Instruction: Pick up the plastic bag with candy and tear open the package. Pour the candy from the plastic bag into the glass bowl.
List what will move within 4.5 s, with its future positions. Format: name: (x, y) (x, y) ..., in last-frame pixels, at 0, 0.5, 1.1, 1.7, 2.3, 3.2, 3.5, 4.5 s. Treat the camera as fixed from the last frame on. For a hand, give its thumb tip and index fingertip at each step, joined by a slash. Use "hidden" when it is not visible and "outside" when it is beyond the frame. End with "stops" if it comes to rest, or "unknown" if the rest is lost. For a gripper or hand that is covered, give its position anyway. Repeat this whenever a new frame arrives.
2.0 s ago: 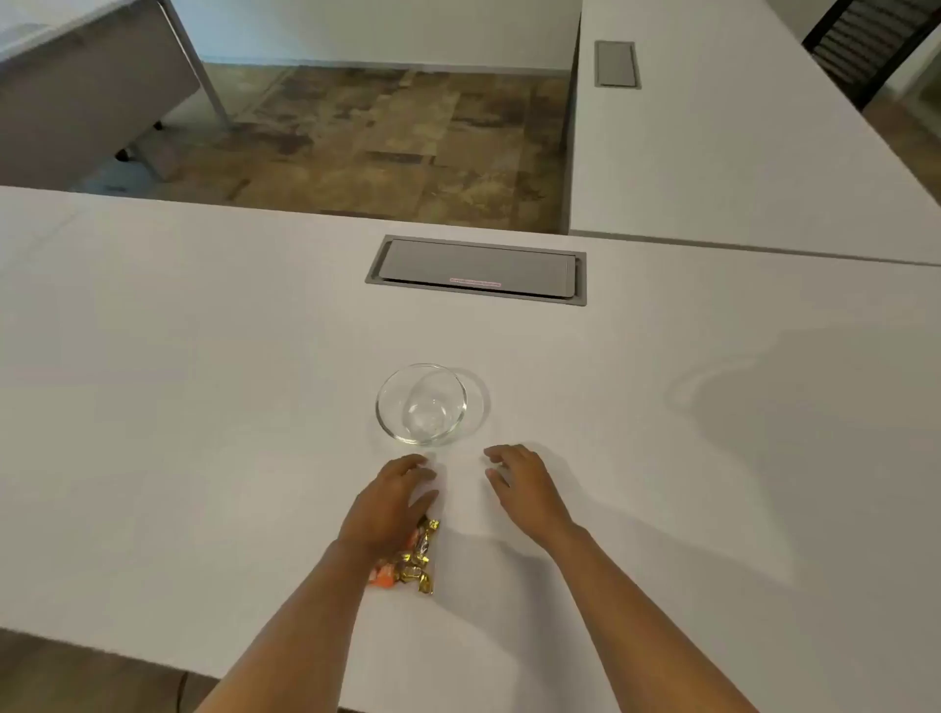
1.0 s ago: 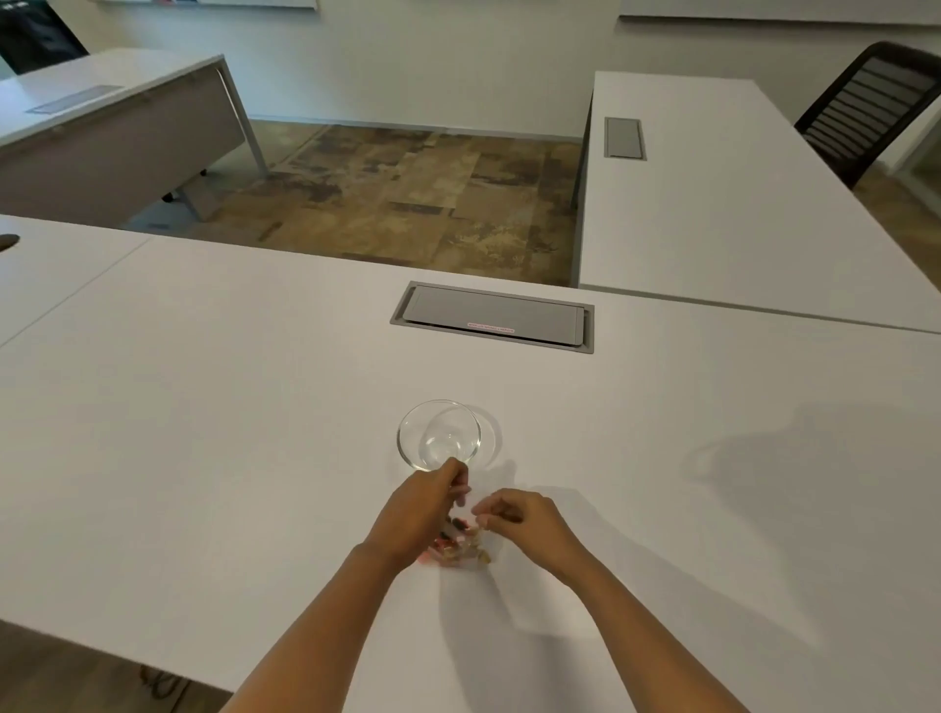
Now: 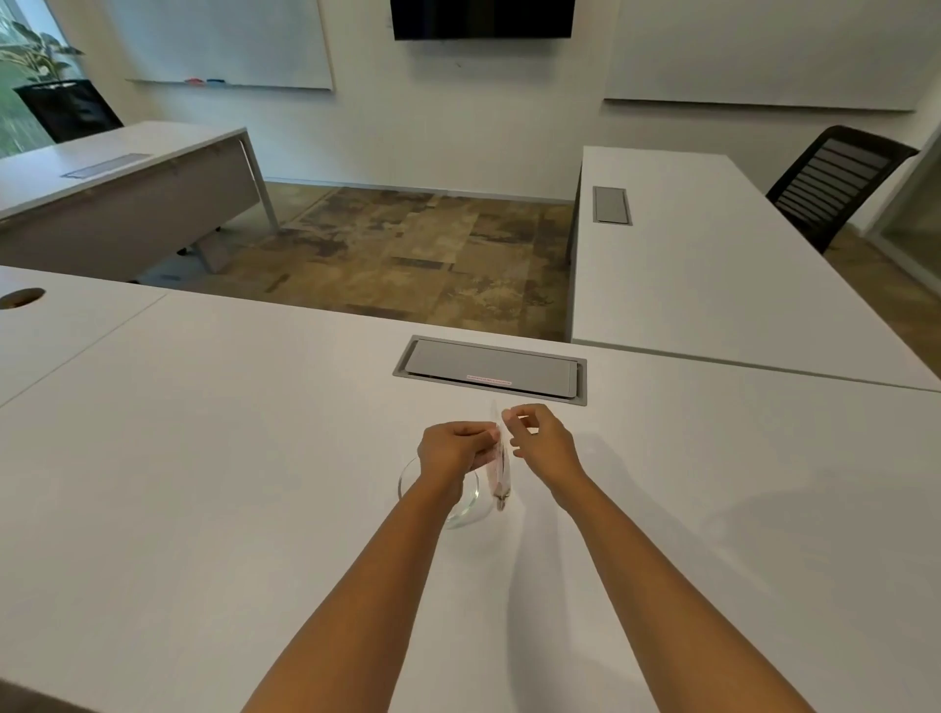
clear plastic bag: (498, 462) (505, 454) (499, 457) (493, 443) (478, 430) (452, 464) (443, 466) (441, 465)
wrapped candies: (498, 482) (504, 473) (496, 466) (488, 444) (474, 440) (457, 473) (449, 477) (439, 484)
left hand: (496, 436)/(493, 430) (499, 429)/(498, 428) (487, 436)/(489, 440) (473, 410)/(472, 403) (455, 396)/(462, 392) (418, 474)/(419, 466) (408, 479)/(411, 472) (404, 485)/(411, 479)
right hand: (505, 412)/(512, 412) (514, 414)/(513, 414) (519, 424)/(523, 423) (519, 428)/(519, 419) (512, 437)/(509, 429) (477, 438)/(471, 438) (456, 433)/(453, 430) (482, 457)/(468, 455)

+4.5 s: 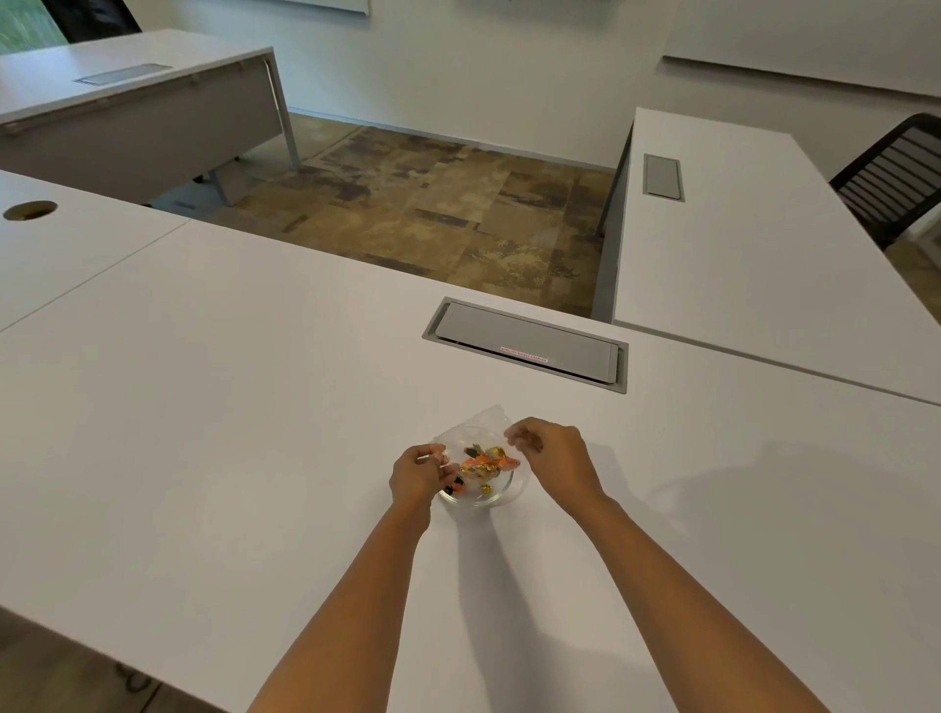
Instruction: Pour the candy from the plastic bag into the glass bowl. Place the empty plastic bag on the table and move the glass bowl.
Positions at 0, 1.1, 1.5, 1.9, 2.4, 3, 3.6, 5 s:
clear plastic bag: (478, 444) (481, 423) (485, 426) (493, 432) (502, 513) (456, 576) (453, 579) (442, 558)
glass bowl: (472, 481) (472, 481) (472, 481) (472, 481) (472, 481) (472, 481) (472, 481) (521, 432)
wrapped candies: (481, 468) (476, 478) (469, 489) (469, 489) (469, 489) (469, 489) (469, 489) (517, 441)
left hand: (434, 460)/(442, 453) (466, 450)/(450, 424) (472, 454)/(465, 439) (465, 440)/(463, 436) (472, 518)/(467, 483) (403, 564)/(416, 531) (414, 564)/(403, 533) (475, 406)/(484, 406)
right hand: (525, 442)/(510, 438) (515, 412)/(508, 399) (511, 410)/(505, 397) (540, 420)/(533, 411) (546, 510)/(545, 505) (508, 585)/(505, 582) (505, 587)/(506, 569) (513, 476)/(549, 427)

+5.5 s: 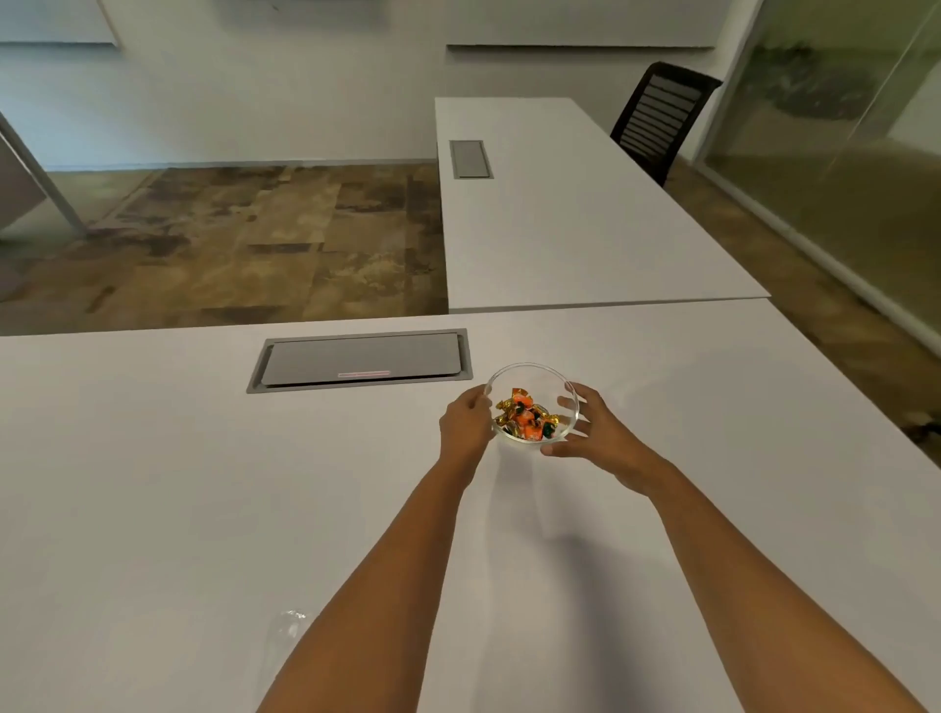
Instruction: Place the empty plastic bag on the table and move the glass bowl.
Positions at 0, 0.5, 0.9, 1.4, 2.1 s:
glass bowl: (531, 404) (620, 403) (618, 403) (601, 401) (599, 405)
wrapped candies: (526, 418) (617, 413) (615, 412) (599, 410) (595, 413)
left hand: (482, 396)/(485, 389) (573, 406)/(570, 397) (580, 404)/(577, 397) (565, 403)/(565, 395) (558, 405)/(553, 400)
right hand: (541, 451)/(561, 388) (630, 445)/(632, 391) (631, 444)/(628, 392) (618, 439)/(615, 390) (619, 438)/(627, 390)

